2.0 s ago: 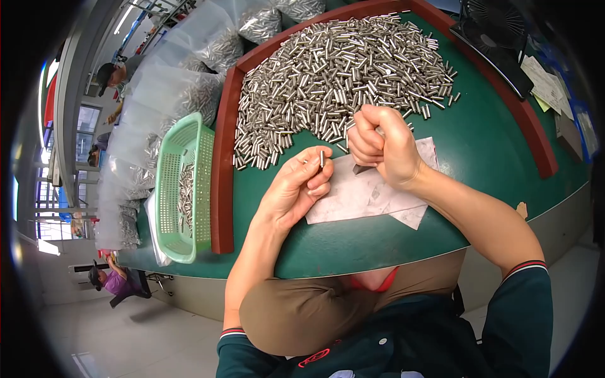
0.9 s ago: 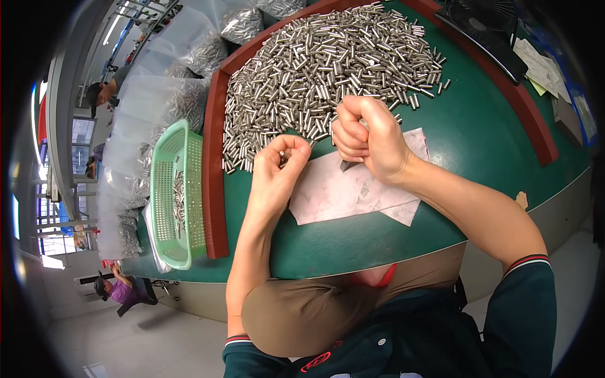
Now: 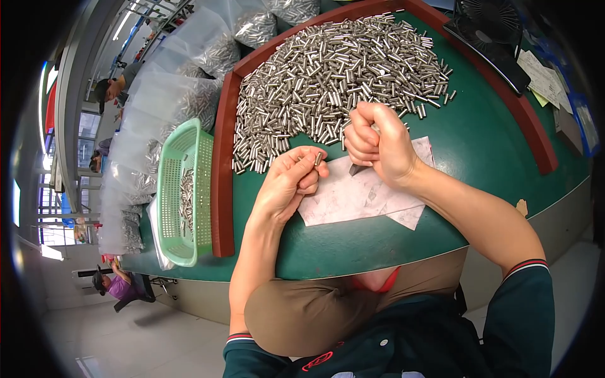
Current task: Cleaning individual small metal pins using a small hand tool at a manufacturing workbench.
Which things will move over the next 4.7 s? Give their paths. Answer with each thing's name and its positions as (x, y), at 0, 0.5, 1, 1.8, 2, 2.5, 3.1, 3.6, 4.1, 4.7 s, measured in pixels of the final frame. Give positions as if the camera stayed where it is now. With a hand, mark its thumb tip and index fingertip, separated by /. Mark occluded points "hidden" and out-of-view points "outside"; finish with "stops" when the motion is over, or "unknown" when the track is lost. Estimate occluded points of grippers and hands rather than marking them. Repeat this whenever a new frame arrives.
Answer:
small steel pin: hidden hidden hidden (330, 142) (326, 146) (318, 155) (337, 176) (335, 178) (335, 177) (328, 178)
left hand: (311, 152)/(322, 157) (319, 158)/(325, 154) (324, 165)/(328, 160) (328, 149)/(319, 146) (317, 147)/(314, 149) (311, 152)/(321, 153) (337, 179)/(329, 175) stops

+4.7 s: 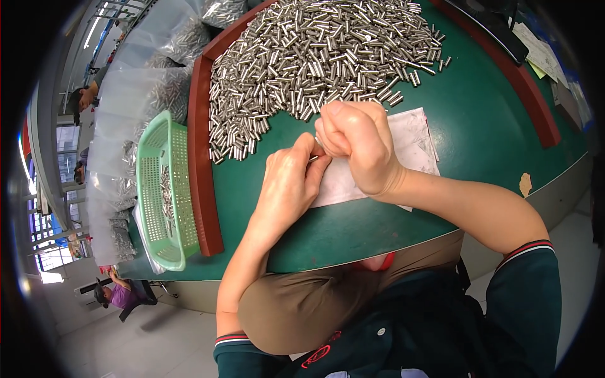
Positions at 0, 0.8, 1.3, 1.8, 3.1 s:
small steel pin: (316, 158) (287, 140) hidden hidden hidden
left hand: (325, 158)/(315, 155) (275, 135)/(288, 131) (206, 133)/(219, 125) (244, 121)/(244, 105) (305, 142)/(308, 126)
right hand: (331, 104)/(353, 143) (349, 83)/(370, 116) (349, 82)/(372, 119) unknown

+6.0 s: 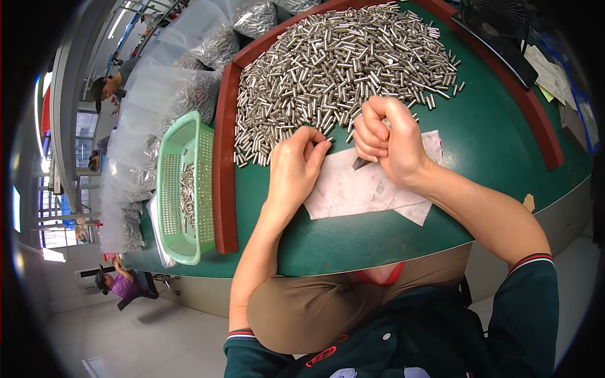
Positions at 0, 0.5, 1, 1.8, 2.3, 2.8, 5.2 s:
small steel pin: hidden hidden hidden hidden (314, 138) (289, 151) hidden
left hand: (324, 146)/(317, 144) (317, 146)/(325, 144) (300, 130)/(310, 133) (303, 138)/(304, 140) (307, 139)/(315, 137) (284, 126)/(298, 142) (341, 143)/(330, 138)

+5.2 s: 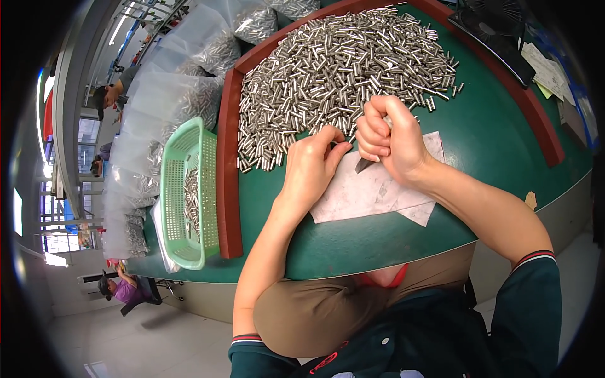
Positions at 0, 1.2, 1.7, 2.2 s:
left hand: (343, 147)/(332, 142) (307, 140)/(317, 144) (312, 143)/(320, 150) (300, 135)/(316, 142)

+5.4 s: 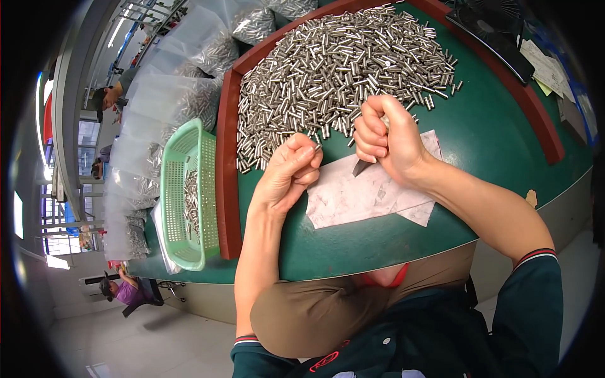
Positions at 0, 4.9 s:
left hand: (305, 147)/(308, 148) (179, 179)/(174, 180)

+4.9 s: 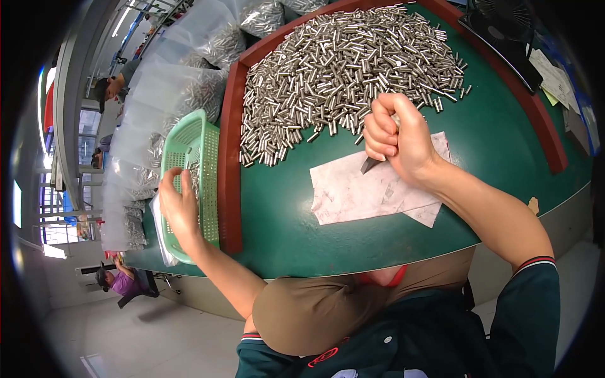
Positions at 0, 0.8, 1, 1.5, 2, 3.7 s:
left hand: (181, 171)/(176, 171) (294, 150)/(291, 147) (337, 169)/(333, 164) (347, 176)/(342, 174) (346, 176)/(342, 172) unknown
right hand: (379, 99)/(394, 128) (376, 101)/(392, 128) (382, 98)/(397, 130) (383, 102)/(394, 138) (382, 103)/(392, 139) (376, 111)/(389, 151)

